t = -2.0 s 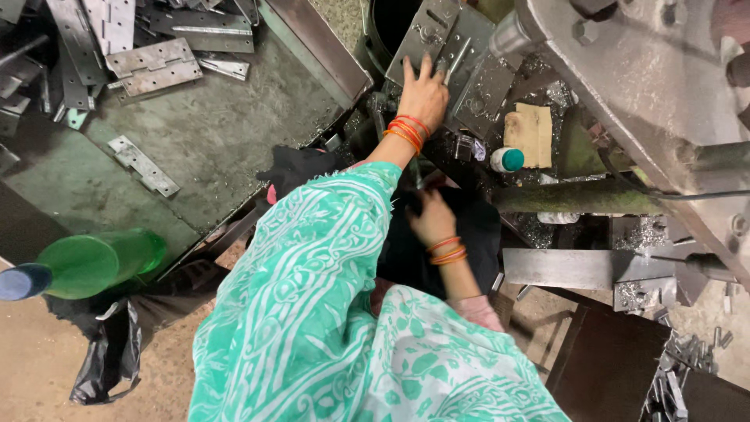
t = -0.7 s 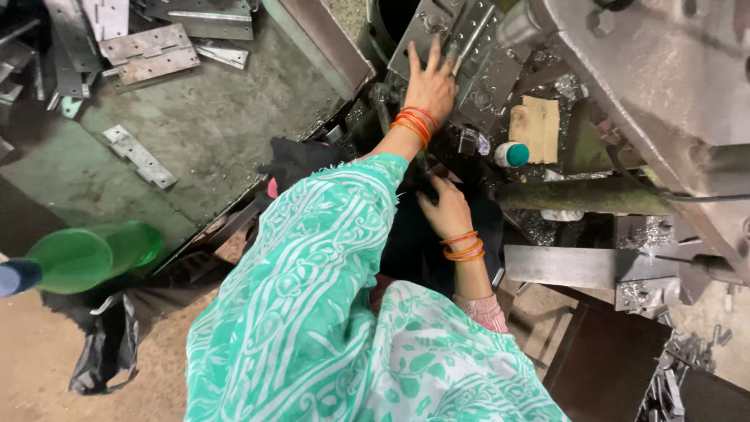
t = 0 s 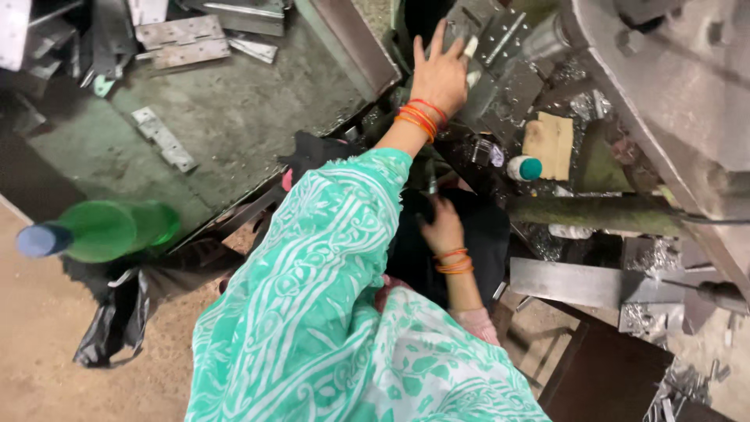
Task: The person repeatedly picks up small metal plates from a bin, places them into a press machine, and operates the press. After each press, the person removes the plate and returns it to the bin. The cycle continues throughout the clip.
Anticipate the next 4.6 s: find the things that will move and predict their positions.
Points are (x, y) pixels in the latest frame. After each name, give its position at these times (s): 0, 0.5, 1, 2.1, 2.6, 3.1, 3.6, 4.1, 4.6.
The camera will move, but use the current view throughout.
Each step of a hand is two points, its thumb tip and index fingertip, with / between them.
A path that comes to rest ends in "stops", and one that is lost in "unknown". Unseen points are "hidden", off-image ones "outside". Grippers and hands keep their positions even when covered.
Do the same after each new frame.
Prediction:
press lever handle: (430, 202) (449, 182) (448, 181) (424, 178) (423, 171) (419, 177) (423, 189) (426, 189) (412, 200)
steel hinge plate: hidden hidden hidden (285, 131) (275, 127) (317, 62) (445, 92) (460, 84) (465, 80)
left hand: (471, 75)/(465, 52) (294, 43)/(286, 20) (248, 5)/outside (285, 148)/(274, 130) (279, 141)/(262, 101) (315, 67)/(308, 28) (428, 109)/(441, 77) (440, 134)/(450, 95) (437, 125)/(448, 89)
right hand: (419, 215)/(429, 192) (437, 188)/(446, 172) (438, 191)/(444, 173) (418, 196)/(425, 178) (410, 197)/(418, 180) (404, 204)/(412, 189) (407, 209)/(417, 191) (406, 212)/(418, 196) (400, 217)/(405, 203)

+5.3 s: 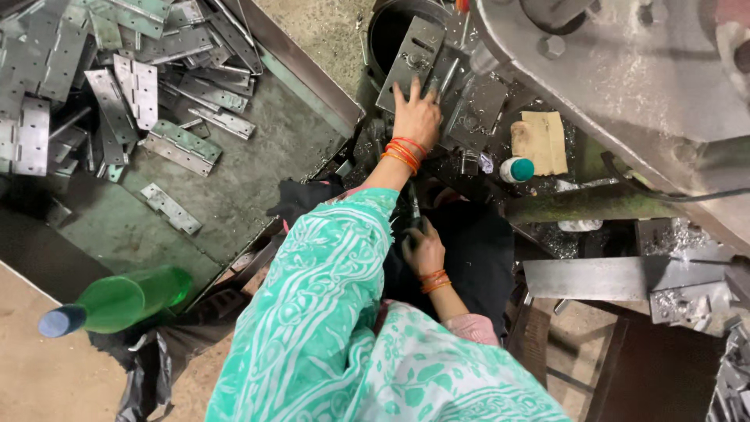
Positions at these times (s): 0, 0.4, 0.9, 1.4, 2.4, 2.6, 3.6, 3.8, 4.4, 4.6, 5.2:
press lever handle: (414, 219) (424, 204) (422, 214) (416, 220) (416, 219) (417, 218) (418, 194) (419, 195) (422, 199) (422, 199) (415, 211)
steel hinge plate: (449, 76) (452, 76) (453, 73) (458, 66) (463, 58) (460, 59) (427, 104) (438, 109) (454, 145) (451, 141) (429, 112)
left hand: (436, 117)/(432, 107) (436, 115)/(435, 106) (435, 109)/(436, 99) (441, 106)/(442, 99) (447, 102)/(441, 84) (447, 104)/(440, 86) (406, 137)/(404, 131) (407, 133)/(414, 120) (405, 123)/(413, 110) (397, 121)/(394, 100) (413, 156)/(416, 121)
right hand: (405, 237)/(407, 220) (417, 221)/(423, 208) (413, 229)/(416, 217) (407, 235)/(412, 218) (405, 238)/(408, 224) (406, 237)/(409, 222) (404, 222)/(410, 205) (400, 223)/(407, 202) (470, 154)/(482, 146) (454, 164)/(467, 144) (416, 186)/(425, 160)

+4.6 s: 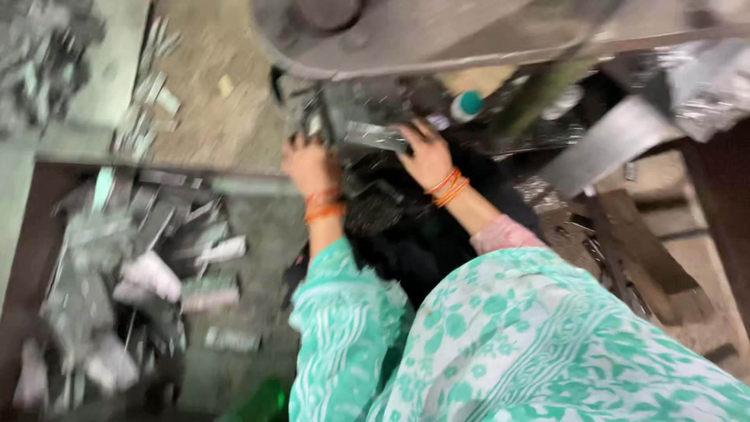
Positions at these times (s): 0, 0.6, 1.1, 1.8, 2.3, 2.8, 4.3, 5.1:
press lever handle: (393, 197) (401, 206) (406, 212) (408, 209) (410, 214) (403, 199) (412, 206) (405, 192)
steel hinge plate: (375, 136) (349, 124) (348, 112) (342, 101) (346, 99) (345, 89) (337, 72) (337, 72)
left hand: (336, 148)/(321, 135) (369, 163)/(349, 135) (350, 151)/(348, 131) (358, 133)/(344, 117) (363, 142)/(345, 123) (370, 132)/(354, 119) (302, 163)/(284, 154) (218, 281)/(187, 307)
right hand: (397, 147)/(392, 126) (386, 186)/(376, 161) (413, 237)/(406, 220) (413, 231)/(410, 214) (416, 233)/(409, 221) (414, 220)/(410, 201) (418, 211)/(413, 197) (412, 200)/(406, 187)

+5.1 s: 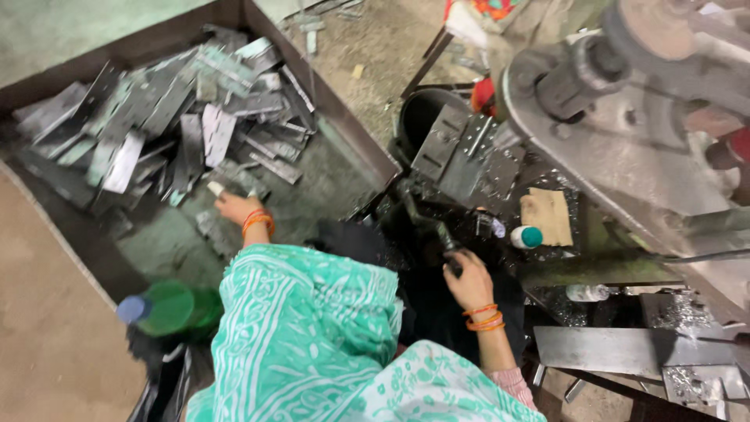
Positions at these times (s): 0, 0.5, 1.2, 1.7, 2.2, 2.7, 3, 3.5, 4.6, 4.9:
press lever handle: (451, 256) (446, 259) (442, 260) (440, 262) (434, 274) (442, 255) (443, 258) (445, 261) (449, 263) (444, 270)
steel hinge plate: (238, 182) (271, 199) (447, 179) (461, 170) (464, 165) (463, 159) (465, 159) (466, 160) (474, 157) (476, 154)
left hand: (248, 187)/(208, 181) (270, 187)/(251, 180) (434, 222)/(448, 189) (449, 208)/(462, 186) (453, 203)/(451, 180) (451, 188)/(445, 181) (453, 186)/(452, 171) (451, 186)/(448, 176) (461, 181)/(458, 175) (462, 179)/(459, 177)
right hand: (445, 267)/(447, 254) (440, 271)/(443, 260) (437, 276)/(442, 262) (431, 282)/(440, 268) (424, 292)/(426, 280) (432, 273)/(441, 260) (434, 275)/(442, 262) (434, 277)/(439, 264) (439, 279)/(446, 263) (433, 284)/(442, 268)

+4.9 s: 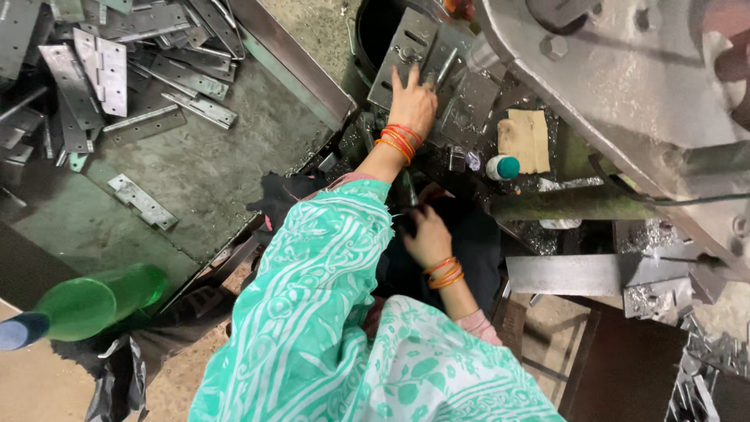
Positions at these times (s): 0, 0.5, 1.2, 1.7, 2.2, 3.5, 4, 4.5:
press lever handle: (411, 211) (417, 198) (417, 204) (405, 225) (411, 201) (407, 209) (414, 206) (412, 197)
right hand: (401, 227)/(410, 209) (408, 217)/(418, 198) (407, 219)/(415, 200) (396, 237)/(397, 223) (402, 220)/(413, 200) (393, 242)/(403, 225) (400, 231)/(412, 215) (400, 223)/(411, 207)

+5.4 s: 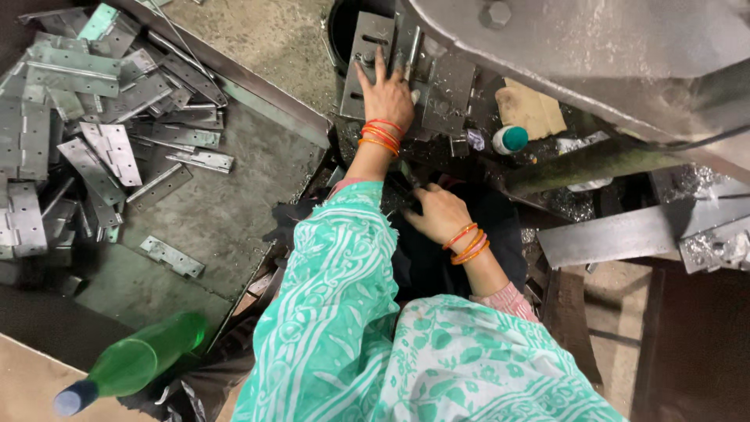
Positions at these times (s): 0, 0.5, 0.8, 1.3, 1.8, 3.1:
press lever handle: (411, 191) (411, 213) (411, 214) (412, 189) (411, 192) (411, 185)
steel hinge plate: (412, 54) (416, 50) (417, 47) (407, 69) (399, 101) (429, 127)
left hand: (417, 91)/(407, 63) (418, 88)/(407, 62) (417, 89)/(405, 64) (407, 115)/(399, 92) (389, 135)/(388, 128) (400, 130)/(391, 122)
right hand: (406, 214)/(417, 196) (409, 235)/(407, 223) (407, 235)/(406, 224) (407, 208)/(412, 189) (408, 213)/(413, 191) (450, 152)/(460, 134)

